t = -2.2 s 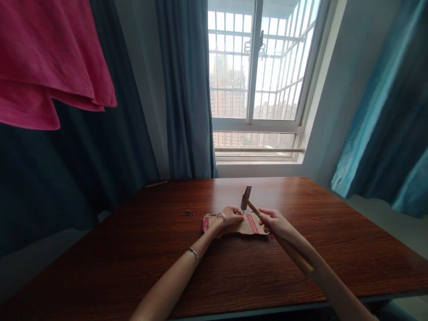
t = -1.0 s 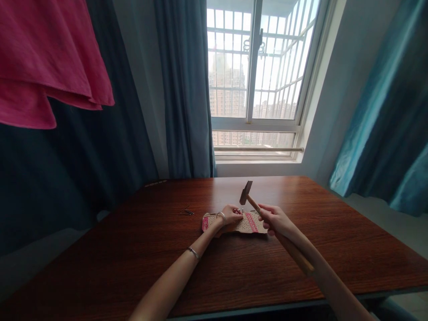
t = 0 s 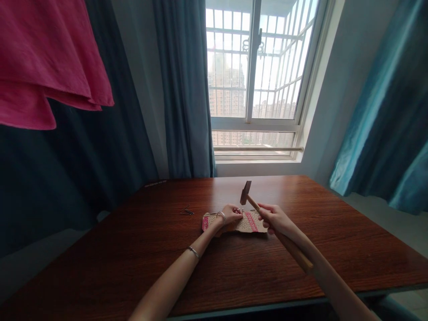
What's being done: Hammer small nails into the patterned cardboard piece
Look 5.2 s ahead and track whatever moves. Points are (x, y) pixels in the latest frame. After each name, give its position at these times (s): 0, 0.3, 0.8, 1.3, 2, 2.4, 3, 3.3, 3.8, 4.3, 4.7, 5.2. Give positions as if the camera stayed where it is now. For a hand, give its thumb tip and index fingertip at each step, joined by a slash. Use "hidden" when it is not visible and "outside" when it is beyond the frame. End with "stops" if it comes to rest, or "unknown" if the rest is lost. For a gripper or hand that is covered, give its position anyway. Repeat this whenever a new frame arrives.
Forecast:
wooden-handled hammer: (267, 218) (266, 220) (266, 220) (266, 223) (270, 218) (284, 222) (293, 226) stops
left hand: (242, 216)/(241, 216) (242, 217)/(241, 216) (242, 217)/(241, 217) (242, 216)/(241, 216) (242, 216)/(241, 216) (233, 199)/(238, 203) (227, 198)/(234, 202) (228, 200)/(235, 203) (230, 202)/(235, 204) (225, 202)/(230, 201) (200, 199)/(204, 199) (183, 210)/(182, 211)
right hand: (258, 210)/(253, 205) (257, 212)/(252, 207) (259, 211)/(253, 205) (257, 214)/(252, 209) (264, 208)/(262, 201) (278, 216)/(276, 210) (289, 223)/(288, 219) (289, 222)/(289, 221) (289, 224)/(291, 223) (263, 213)/(261, 208) (265, 207)/(261, 209) (264, 209)/(260, 211)

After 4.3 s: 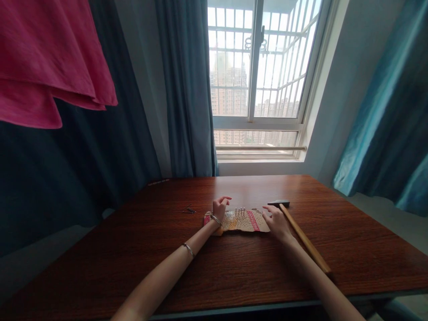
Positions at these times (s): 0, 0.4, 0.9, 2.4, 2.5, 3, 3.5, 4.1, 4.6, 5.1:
small metal nail: hidden hidden (187, 209) (238, 219) (239, 224) (241, 230) (254, 209) (246, 212) stops
left hand: (227, 201)/(232, 200) (202, 197)/(206, 197) (185, 208)/(185, 209) (238, 218)/(237, 220) (240, 225)/(240, 227) (242, 232)/(241, 235) (234, 223)/(231, 207) (236, 230)/(233, 213) stops
right hand: (265, 212)/(263, 206) (267, 206)/(263, 208) (266, 208)/(262, 210) (242, 221)/(240, 221) (242, 225)/(239, 225) (243, 231)/(241, 232) (255, 206)/(254, 208) (249, 208)/(248, 207) (248, 209)/(247, 209) (248, 209)/(247, 210)

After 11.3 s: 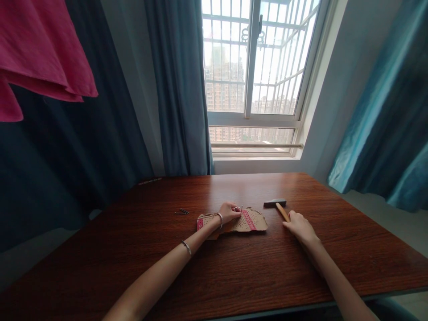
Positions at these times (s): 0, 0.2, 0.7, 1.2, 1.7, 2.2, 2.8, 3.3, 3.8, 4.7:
wooden-handled hammer: (294, 227) (294, 227) (287, 216) (272, 220) (271, 221) (270, 221) (271, 227) (271, 223) (267, 223) (269, 226)
small metal nail: (241, 211) (241, 211) (241, 211) (241, 211) (241, 211) (241, 211) (244, 206) (244, 226) (239, 216) (238, 217)
left hand: (241, 213)/(240, 214) (241, 213)/(240, 214) (240, 213)/(239, 215) (241, 213)/(239, 215) (240, 214)/(239, 215) (240, 214)/(240, 215) (242, 209)/(243, 208) (242, 231)/(243, 231) (237, 218)/(239, 218) (238, 219)/(239, 219)
right hand: (286, 222)/(289, 219) (286, 221)/(288, 220) (276, 207)/(277, 211) (261, 209)/(262, 214) (260, 211)/(261, 216) (261, 210)/(261, 214) (264, 216)/(261, 216) (263, 212)/(262, 207) (258, 213)/(256, 209) (260, 215)/(257, 212)

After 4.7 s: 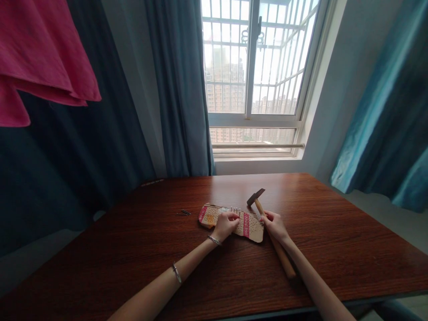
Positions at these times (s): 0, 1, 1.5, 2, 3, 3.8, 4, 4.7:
wooden-handled hammer: (270, 226) (282, 228) stops
small metal nail: (239, 218) (238, 225) (238, 228) (241, 230) (242, 212) stops
left hand: (239, 220)/(240, 220) (240, 226)/(239, 230) (239, 229)/(238, 234) (242, 231)/(242, 235) (230, 229)/(223, 212) (237, 219)/(237, 212) (239, 216)/(240, 214) (239, 215)/(239, 215)
right hand: (261, 216)/(258, 213) (273, 218)/(273, 222) (273, 219)/(279, 226) (244, 228)/(242, 228) (243, 209)/(241, 212) stops

